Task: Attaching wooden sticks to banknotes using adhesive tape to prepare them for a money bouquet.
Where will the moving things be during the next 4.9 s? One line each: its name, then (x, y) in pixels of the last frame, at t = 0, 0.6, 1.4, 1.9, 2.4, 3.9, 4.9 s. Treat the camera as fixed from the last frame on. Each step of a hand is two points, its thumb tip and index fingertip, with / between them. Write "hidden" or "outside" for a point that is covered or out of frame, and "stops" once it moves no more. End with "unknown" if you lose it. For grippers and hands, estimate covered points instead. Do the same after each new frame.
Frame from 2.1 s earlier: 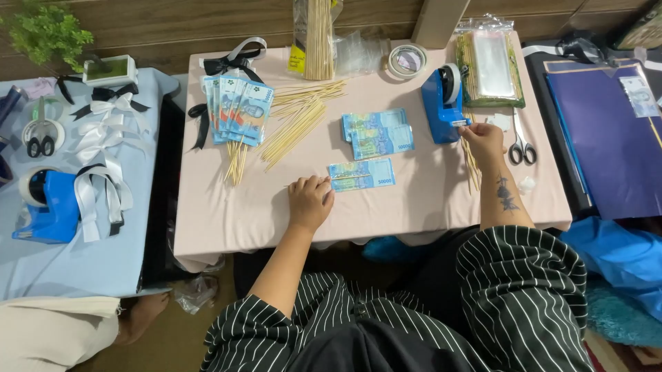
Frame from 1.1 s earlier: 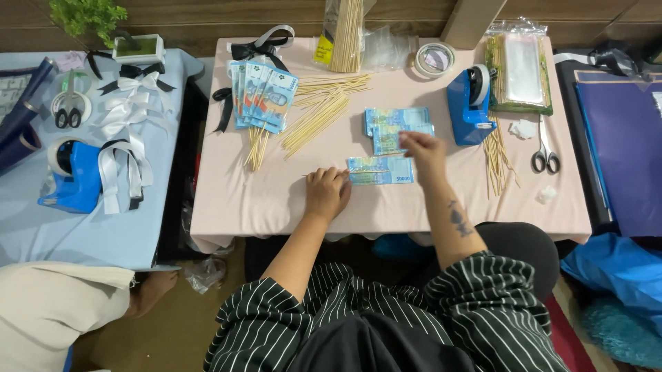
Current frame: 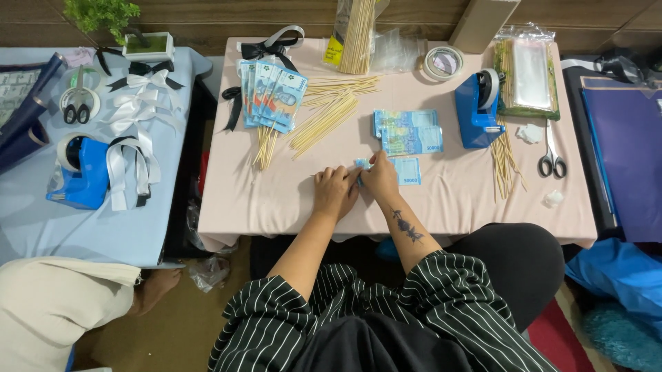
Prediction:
blue banknote: (391, 170) (387, 169) (389, 170) (377, 181) (287, 82) (283, 97) (283, 97)
blue banknote: (413, 139) (413, 139) (413, 139) (413, 139) (413, 139) (412, 142) (388, 173)
wooden stick: (356, 172) (356, 172) (361, 172) (348, 177) (276, 133) (259, 126) (259, 126)
wooden stick: hidden hidden hidden hidden hidden (327, 117) (359, 177)
left hand: (355, 187)/(356, 176) (354, 186)/(358, 172) (356, 187)/(361, 172) (341, 177)/(339, 176) (269, 121)/(267, 117) (318, 138)/(321, 139) (348, 179)/(355, 179)
right hand: (363, 171)/(373, 164) (364, 176)/(365, 173) (403, 177)/(400, 175) (431, 170)/(434, 163) (429, 172)/(435, 164) (424, 168)/(414, 153) (403, 185)/(403, 167)

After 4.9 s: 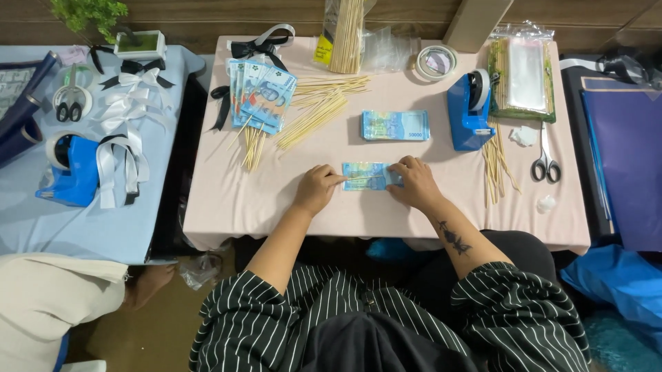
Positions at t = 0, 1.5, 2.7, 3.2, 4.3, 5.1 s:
piece of clear tape: hidden hidden hidden hidden (485, 133) (424, 146)
left hand: (335, 181)/(342, 181) (338, 181)/(344, 179) (343, 192)/(347, 181) stops
right hand: (390, 188)/(391, 169) (390, 184)/(383, 176) (454, 133)/(450, 120) (486, 113)/(486, 118) (480, 140)/(484, 139) (423, 155)/(426, 137)

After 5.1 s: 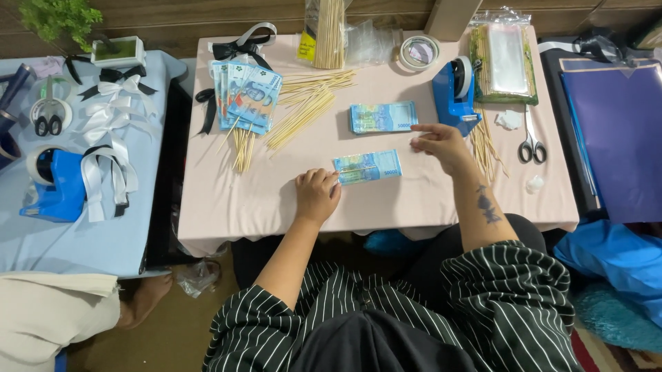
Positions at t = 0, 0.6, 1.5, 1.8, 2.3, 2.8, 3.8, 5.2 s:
piece of clear tape: (413, 135) (383, 157) (383, 158) (373, 165) hidden hidden hidden hidden
piece of clear tape: hidden hidden hidden hidden hidden hidden (470, 118) (353, 162)
right hand: (412, 144)/(413, 127) (374, 166)/(383, 155) (378, 159)/(378, 156) (375, 167)/(375, 165) (467, 100)/(466, 96) (463, 103)/(467, 108) (466, 122)/(470, 125) (344, 169)/(354, 159)

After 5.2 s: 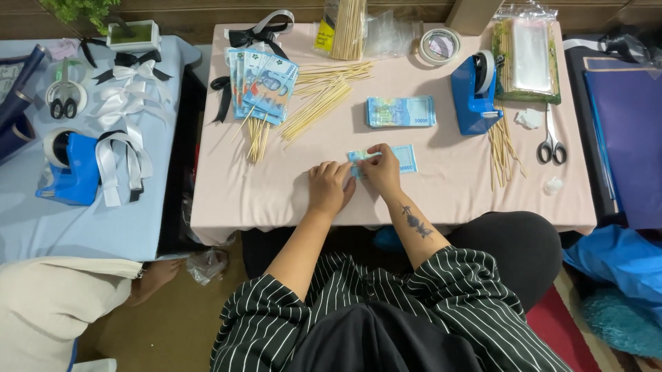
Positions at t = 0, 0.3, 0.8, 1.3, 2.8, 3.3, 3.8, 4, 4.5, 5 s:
blue banknote: (382, 161) (382, 161) (382, 161) (382, 162) (366, 162) (363, 162) (324, 107) (267, 86) stops
blue banknote: (401, 112) (401, 112) (401, 112) (401, 112) (401, 112) (401, 112) (401, 112) (401, 112) (401, 112) (405, 129)
wooden stick: (352, 164) (352, 163) (352, 164) (354, 166) (328, 166) (325, 167) (296, 138) (254, 118) hidden hidden
left hand: (353, 180)/(351, 166) (353, 180)/(352, 164) (353, 181)/(354, 166) (353, 180)/(353, 162) (344, 195)/(346, 165) (321, 171)/(320, 168) (293, 147)/(293, 146) (259, 125)/(252, 117) (306, 134)/(305, 134) (307, 138)/(306, 136)
right hand: (359, 163)/(369, 154) (357, 165)/(368, 156) (359, 166)/(364, 157) (373, 174)/(374, 157) (376, 182)/(371, 168) (426, 150)/(424, 145) (425, 149)/(425, 144) (425, 150)/(425, 145) (426, 148)/(426, 138) (416, 147)/(409, 139)

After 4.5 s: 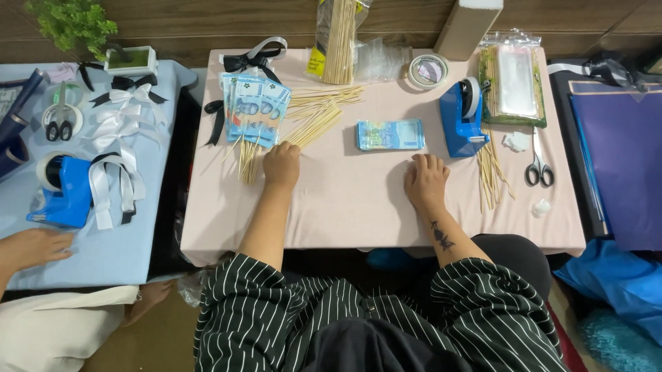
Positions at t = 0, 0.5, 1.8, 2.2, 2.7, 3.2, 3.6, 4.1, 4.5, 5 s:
blue banknote: (391, 134) (393, 150) (373, 185) stops
wooden stick: hidden (302, 138) (343, 186) stops
left hand: (296, 154)/(295, 155) (296, 159)/(295, 158) (325, 187)/(327, 186) (330, 189)/(336, 186) (343, 199)/(343, 186) stops
right hand: (414, 169)/(414, 159) (404, 168)/(397, 160) (385, 189)/(382, 182) (386, 189)/(382, 185) (387, 188)/(383, 183) (388, 189)/(383, 184) (447, 147)/(442, 138) (481, 126)/(483, 128) (482, 127)/(484, 134) (477, 146)/(480, 151)

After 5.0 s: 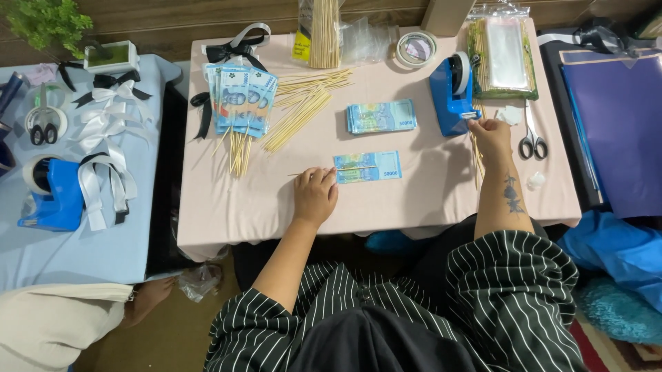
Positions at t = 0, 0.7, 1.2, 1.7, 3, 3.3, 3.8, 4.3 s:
piece of clear tape: (471, 115) (470, 116) (427, 134) (388, 160) (379, 163) (371, 167) hidden hidden
right hand: (470, 124)/(472, 129) (471, 120)/(474, 120) (429, 135)/(431, 131) (375, 164)/(386, 159) (377, 162)/(376, 162) (376, 167)/(374, 165) (468, 105)/(468, 99) (465, 103)/(469, 105)

